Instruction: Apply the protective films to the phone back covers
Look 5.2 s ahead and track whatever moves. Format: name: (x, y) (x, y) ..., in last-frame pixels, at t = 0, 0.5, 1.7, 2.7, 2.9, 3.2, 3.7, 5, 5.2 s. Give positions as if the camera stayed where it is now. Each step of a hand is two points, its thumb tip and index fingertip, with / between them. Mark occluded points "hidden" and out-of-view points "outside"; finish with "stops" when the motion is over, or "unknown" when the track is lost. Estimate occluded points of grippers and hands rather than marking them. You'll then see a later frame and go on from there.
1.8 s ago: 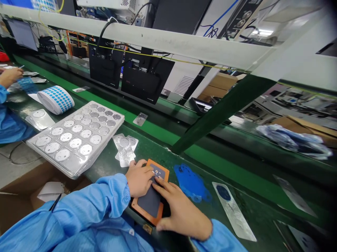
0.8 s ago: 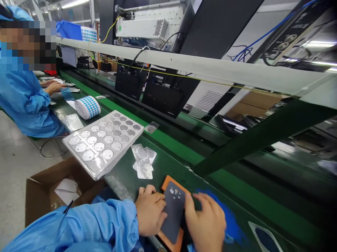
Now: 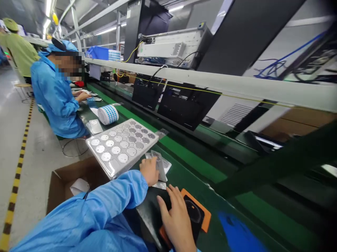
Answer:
grey and silver phone back cover: outside outside outside outside outside (199, 232) (185, 245) (198, 247) (209, 250)
white round camera piece: hidden (102, 154) (191, 209) stops
round blue protective film: outside outside outside outside outside (200, 214) (191, 227) (255, 247) hidden
left hand: (158, 171)/(157, 158) (106, 157)/(105, 152) (172, 203)/(175, 202) (181, 211)/(187, 209) (188, 213)/(189, 207) (194, 229)/(197, 220) (179, 237)/(190, 230) (182, 236)/(191, 224) (195, 246)/(204, 235)
right hand: (158, 196)/(164, 185) (159, 197)/(161, 192) (191, 221)/(187, 210) outside outside (194, 247)/(201, 237) (188, 239)/(182, 233) (244, 249)/(239, 235) unknown

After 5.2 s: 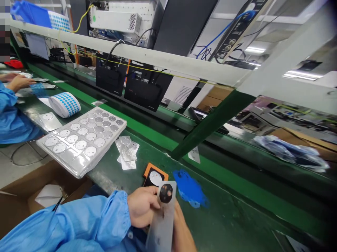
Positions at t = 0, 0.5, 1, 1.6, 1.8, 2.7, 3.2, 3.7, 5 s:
grey and silver phone back cover: (163, 217) (161, 190) (154, 191) (154, 188) (153, 191) (149, 198) (154, 191) (127, 148) (126, 148)
left hand: (158, 208)/(164, 196) (138, 181)/(143, 172) (137, 181)/(142, 175) (143, 179)/(149, 175) (151, 182)/(156, 177) (149, 196)/(146, 188) (152, 198)/(151, 187) (123, 150)/(122, 143) unknown

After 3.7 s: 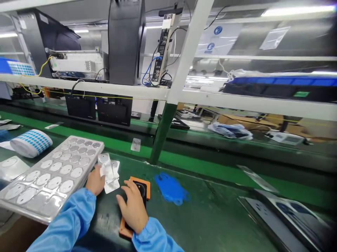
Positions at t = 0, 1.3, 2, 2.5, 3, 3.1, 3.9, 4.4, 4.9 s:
small stack of phone back covers: (269, 223) (278, 221) (239, 207) (229, 202) (214, 190) (206, 186) (204, 209) (192, 203) (192, 203)
grey and silver phone back cover: hidden (277, 220) (234, 208) (229, 203) (214, 189) (206, 186) (207, 206) (199, 201) (199, 201)
right hand: (118, 196)/(119, 186) (269, 227)/(305, 237) (232, 217)/(243, 214) (217, 202)/(240, 208) (204, 183)/(217, 181) (201, 186)/(210, 180) (198, 194)/(209, 189) (126, 186)/(128, 177) (109, 186)/(110, 178)

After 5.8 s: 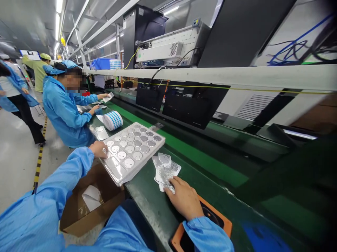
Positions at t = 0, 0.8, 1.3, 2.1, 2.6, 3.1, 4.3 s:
white round camera piece: hidden hidden (203, 212) (205, 217) (226, 251) (231, 251) (228, 248)
right hand: (168, 187)/(168, 180) (225, 227)/(215, 215) (205, 226)/(196, 215) (213, 235)/(204, 224) outside unknown

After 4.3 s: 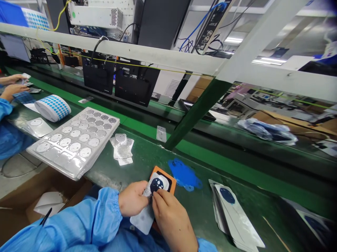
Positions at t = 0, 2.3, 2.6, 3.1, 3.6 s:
grey and silver phone back cover: (150, 203) (174, 200) (164, 194) (160, 197) (160, 195)
left hand: (148, 199)/(155, 195) (173, 207)/(177, 198) (145, 186)/(150, 177) (143, 184)/(147, 178) (149, 179)/(155, 175)
right hand: (157, 200)/(153, 198) (175, 212)/(173, 195) (174, 202)/(164, 186) (169, 208)/(160, 191) (169, 208)/(158, 191)

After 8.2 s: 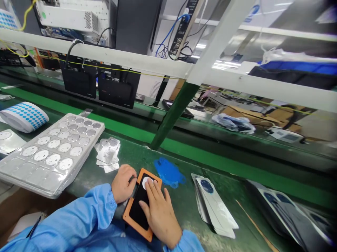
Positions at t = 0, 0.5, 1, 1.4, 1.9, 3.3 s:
grey and silver phone back cover: (216, 202) (215, 201) (181, 207) (134, 215) (134, 218) (167, 224)
round blue protective film: (207, 186) (208, 185) (178, 188) (140, 191) (140, 194) hidden
left hand: (134, 178)/(138, 177) (142, 190)/(147, 187) (152, 192)/(153, 185) (137, 210)/(147, 189) (136, 207)/(143, 191) (157, 213)/(159, 197)
right hand: (143, 198)/(143, 182) (214, 194)/(222, 199) unknown

